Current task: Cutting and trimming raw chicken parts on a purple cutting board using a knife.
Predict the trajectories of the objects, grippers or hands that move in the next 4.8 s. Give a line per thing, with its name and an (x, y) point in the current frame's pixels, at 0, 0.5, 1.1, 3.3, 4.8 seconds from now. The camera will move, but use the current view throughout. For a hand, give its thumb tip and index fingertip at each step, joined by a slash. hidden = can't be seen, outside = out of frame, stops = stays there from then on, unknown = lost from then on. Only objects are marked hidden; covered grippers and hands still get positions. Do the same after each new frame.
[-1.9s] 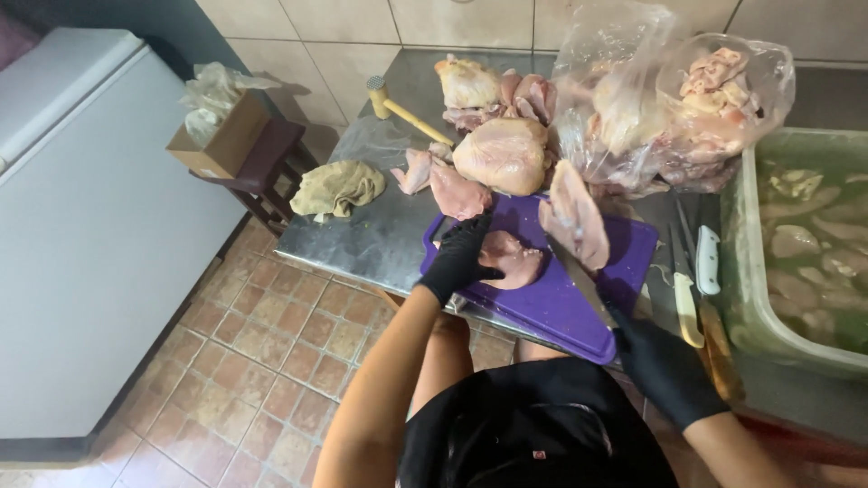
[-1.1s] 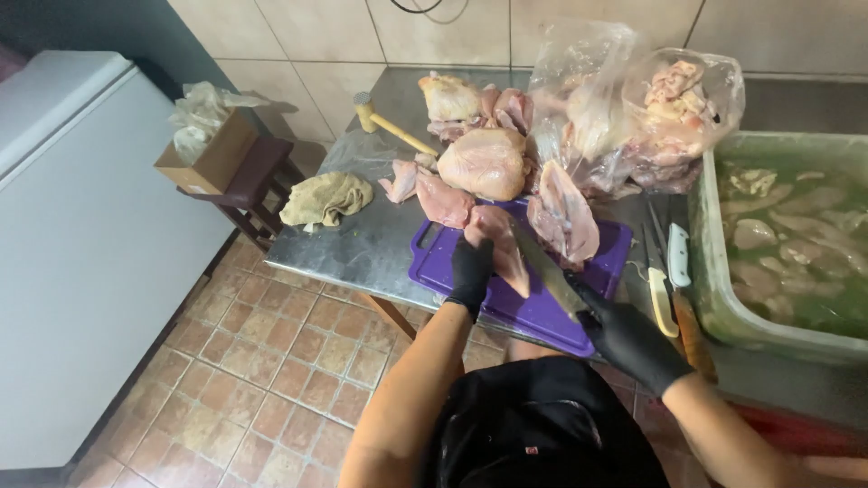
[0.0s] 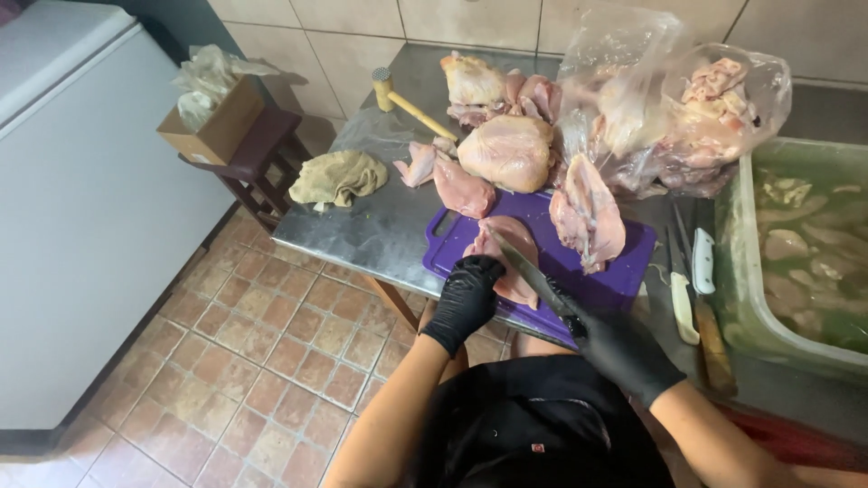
large wooden-handled knife: (549, 296) (503, 259) (515, 285) (642, 289) (418, 236)
boneless chicken breast fillet: (507, 253) (499, 247) (503, 248) (471, 161) (463, 181)
left hand: (491, 289)/(501, 269) (495, 296)/(497, 269) (496, 296)/(493, 273) (494, 159)/(466, 130) (386, 388)/(396, 360)
right hand: (564, 332)/(559, 309) (525, 287)/(521, 281) (540, 306)/(536, 307) (658, 378)/(690, 327) (408, 274)/(407, 234)

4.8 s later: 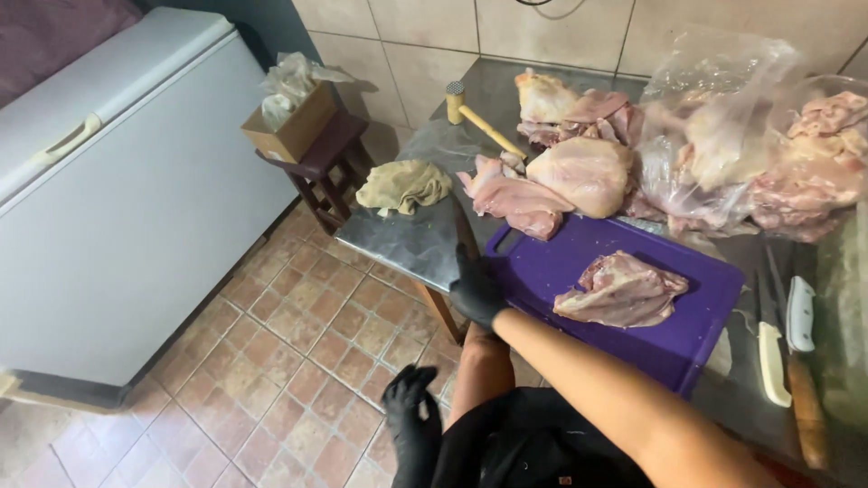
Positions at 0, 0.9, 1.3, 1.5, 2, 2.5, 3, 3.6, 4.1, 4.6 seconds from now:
large wooden-handled knife: (468, 248) (451, 240) stops
white-handled knife: (800, 296) (800, 296) (788, 279) (775, 294) (667, 346) (672, 321) (643, 336) (608, 321) (629, 319) (661, 335)
bony chicken breast carcass: (624, 290) (620, 287) (619, 284) (616, 287) (581, 275) (580, 275) (583, 272) (576, 270) (576, 267) (572, 264)
left hand: (424, 396)/(436, 370) (590, 307)/(576, 273) (623, 288)/(605, 281) (615, 279)/(603, 274) (579, 268)/(571, 265) (583, 268)/(575, 266) (588, 267)/(579, 264) (578, 266)/(576, 266) (579, 283)/(566, 277) (569, 279)/(556, 275)
right hand: (455, 285)/(458, 245) (758, 335)/(786, 293) (767, 299)/(792, 291) (768, 317)/(779, 320) (695, 376)/(688, 346) (676, 331)/(661, 319) (647, 347)/(644, 335) (608, 340)/(613, 319) (647, 321)/(651, 348) (689, 322)/(691, 367)

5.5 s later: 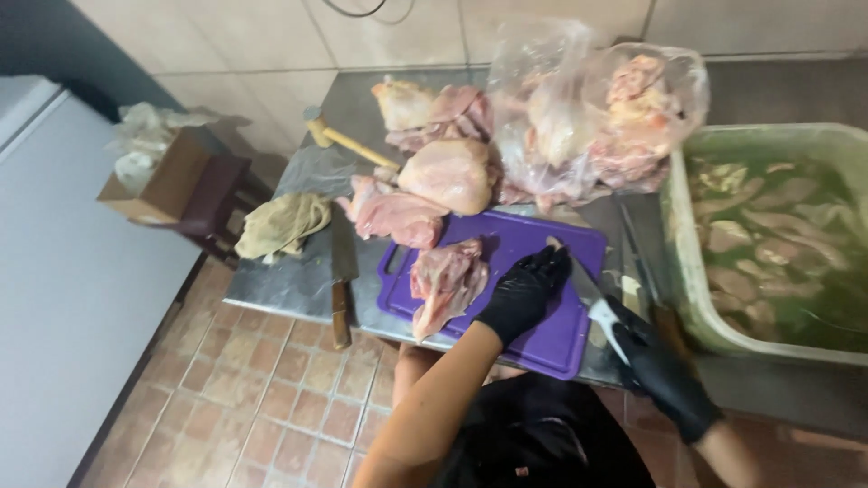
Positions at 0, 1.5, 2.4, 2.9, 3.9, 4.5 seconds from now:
white-handled knife: (598, 308) (477, 288) (472, 310) (570, 256) (559, 275) (540, 284)
bony chicken breast carcass: (448, 282) (450, 280) (440, 281) (448, 286) (498, 280) (486, 271)
left hand: (554, 292)/(572, 258) (439, 255)/(461, 258) (391, 263)/(439, 247) (421, 276)/(424, 270) (504, 262)/(487, 250) (482, 293)/(475, 257)
right hand: (614, 329)/(608, 302) (496, 305)/(503, 318) (488, 333)/(492, 330) (577, 280)/(572, 251) (558, 294)/(568, 283) (540, 306)/(536, 280)

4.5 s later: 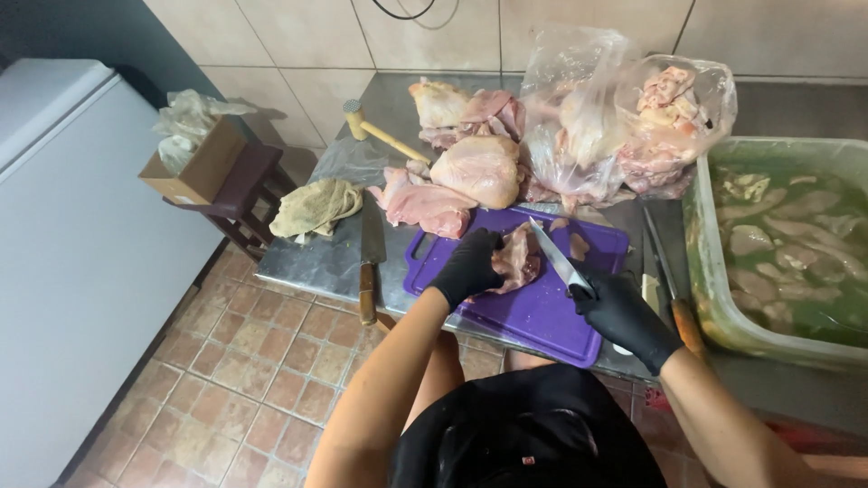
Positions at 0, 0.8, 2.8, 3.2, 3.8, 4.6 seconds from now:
white-handled knife: (568, 271) (513, 262) (620, 309) (644, 309) (585, 278) (523, 261)
bony chicken breast carcass: (514, 259) (516, 249) (491, 257) (526, 244) (503, 250) (508, 257)
left hand: (508, 281)/(503, 247) (505, 270)/(498, 249) (574, 212)/(578, 213) (535, 273)/(515, 211) (506, 254)/(486, 239) (500, 251)/(492, 239)
right hand: (568, 290)/(564, 268) (524, 272)/(515, 254) (622, 311)/(618, 286) (649, 311)/(652, 277) (589, 302)/(590, 271) (527, 280)/(523, 253)

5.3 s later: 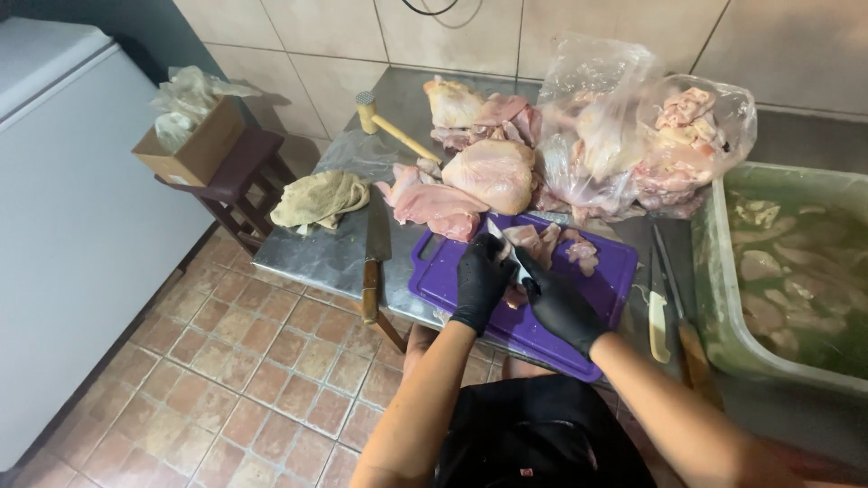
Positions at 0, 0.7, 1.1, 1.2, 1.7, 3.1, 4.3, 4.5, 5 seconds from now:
white-handled knife: (515, 263) (539, 283) (516, 273) (526, 280) (558, 328) (554, 250) (565, 288) (560, 284) (558, 284)
bony chicken breast carcass: (526, 255) (512, 267) (513, 263) (512, 266) (523, 276) (529, 275) (500, 272) (510, 277) (517, 285)
left hand: (512, 262)/(501, 248) (502, 268)/(487, 260) (510, 264)/(494, 249) (508, 261)/(490, 244) (573, 231)/(574, 223) (546, 306)/(538, 262) (493, 233)/(478, 237) (506, 221)/(499, 227) (512, 238)/(503, 225)
right hand: (521, 279)/(515, 255) (550, 311)/(540, 287) (519, 280)/(509, 272) (528, 283)/(519, 271) (566, 345)/(559, 323) (585, 285)/(564, 261) (574, 304)/(566, 289) (565, 289)/(569, 294) (570, 304)/(570, 279)

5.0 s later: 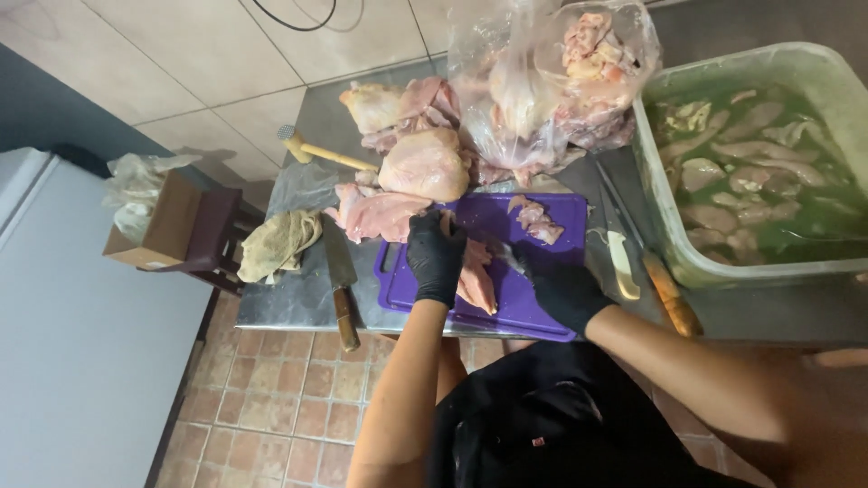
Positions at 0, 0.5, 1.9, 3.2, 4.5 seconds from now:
white-handled knife: (513, 260) (510, 289) (554, 251) (480, 290) (461, 291)
bony chicken breast carcass: (475, 274) (481, 281) (445, 245) (459, 253) (458, 257)
left hand: (457, 229)/(445, 219) (453, 231)/(444, 230) (424, 259)/(399, 235) (454, 250)/(441, 224) (450, 248)/(433, 232)
right hand: (530, 276)/(523, 250) (515, 280)/(514, 277) (567, 267)/(556, 235) (528, 297)/(496, 290) (499, 299)/(476, 297)

